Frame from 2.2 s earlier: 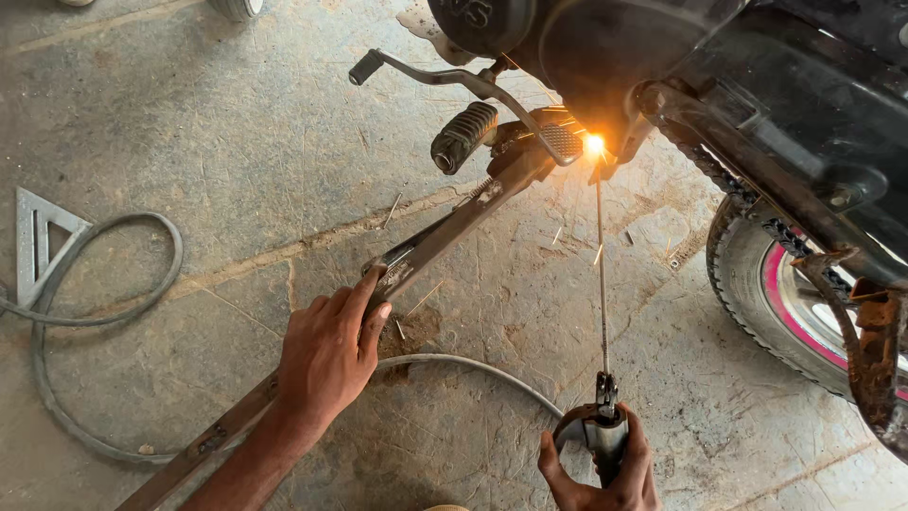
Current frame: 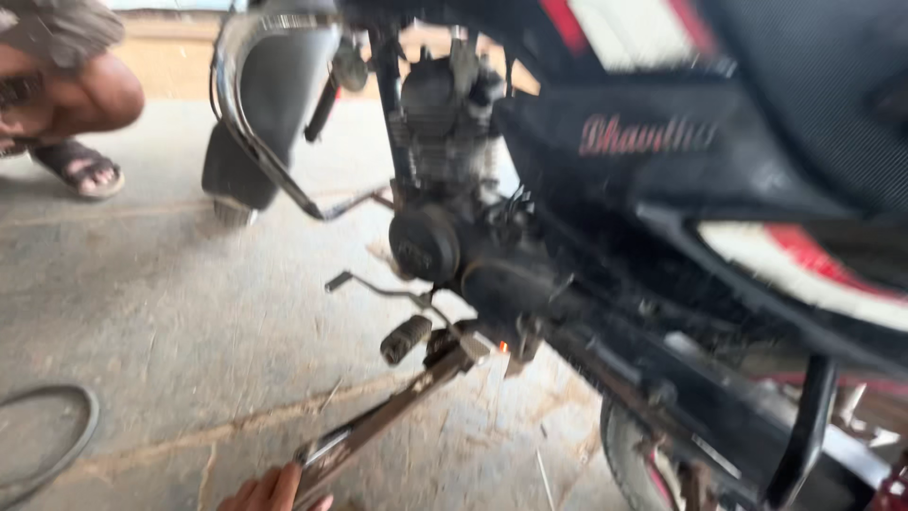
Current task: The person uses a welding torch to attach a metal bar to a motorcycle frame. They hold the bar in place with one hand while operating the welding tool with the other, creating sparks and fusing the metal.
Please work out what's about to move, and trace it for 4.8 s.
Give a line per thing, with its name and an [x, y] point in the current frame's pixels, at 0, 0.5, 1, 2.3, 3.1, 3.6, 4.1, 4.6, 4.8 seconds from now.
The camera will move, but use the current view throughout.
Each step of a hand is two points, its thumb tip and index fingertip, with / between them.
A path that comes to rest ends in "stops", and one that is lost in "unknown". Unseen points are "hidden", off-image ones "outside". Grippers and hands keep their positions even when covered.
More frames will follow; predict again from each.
long rusty metal bar: [362, 433] [330, 465] outside outside outside outside outside outside outside
black motorcycle side stand: [348, 424] [348, 424] [348, 424] [348, 424] [348, 424] [348, 424] [377, 421] [462, 438] [509, 428]
left hand: [334, 483]/[306, 446] [322, 510]/[290, 476] outside outside outside outside outside outside outside

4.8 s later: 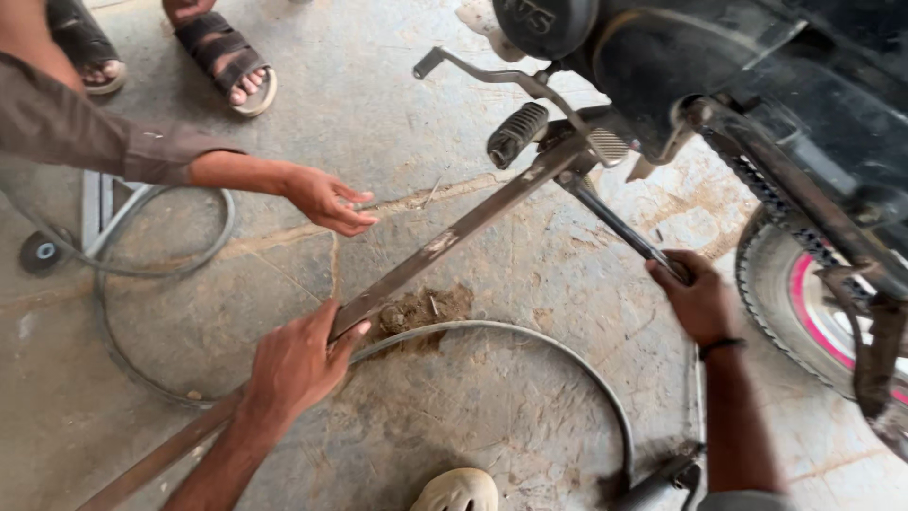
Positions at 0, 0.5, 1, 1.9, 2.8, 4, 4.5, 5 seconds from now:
long rusty metal bar: [357, 309] [343, 303] [354, 290] [350, 289] [345, 267] [346, 256] stops
black welding electrode holder with rod: [664, 477] [664, 477] [655, 486] outside [517, 451] [523, 478] [515, 472] [517, 471]
left hand: [361, 329]/[334, 308] [350, 320]/[319, 292] [344, 318]/[312, 312] [349, 312]/[321, 286] [330, 318]/[309, 271] [327, 306]/[305, 258] stops
right hand: [652, 263]/[667, 250] [635, 417]/[684, 409] [678, 448]/[666, 453] [522, 480]/[539, 473] [479, 442]/[509, 418] [468, 447]/[516, 410] [491, 447]/[502, 405] [496, 446]/[505, 401]

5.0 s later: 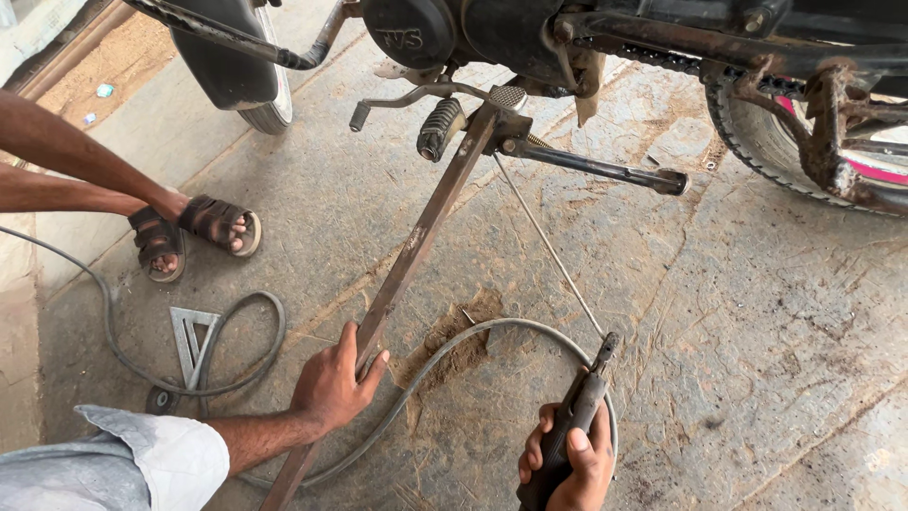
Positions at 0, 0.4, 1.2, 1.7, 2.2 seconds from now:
black welding electrode holder with rod: [575, 417] [580, 417] [592, 409] [579, 408] [588, 398]
right hand: [577, 423]/[580, 381] [579, 422]/[584, 377] [525, 429]/[634, 356] [516, 430]/[627, 359] [528, 420]/[631, 342]

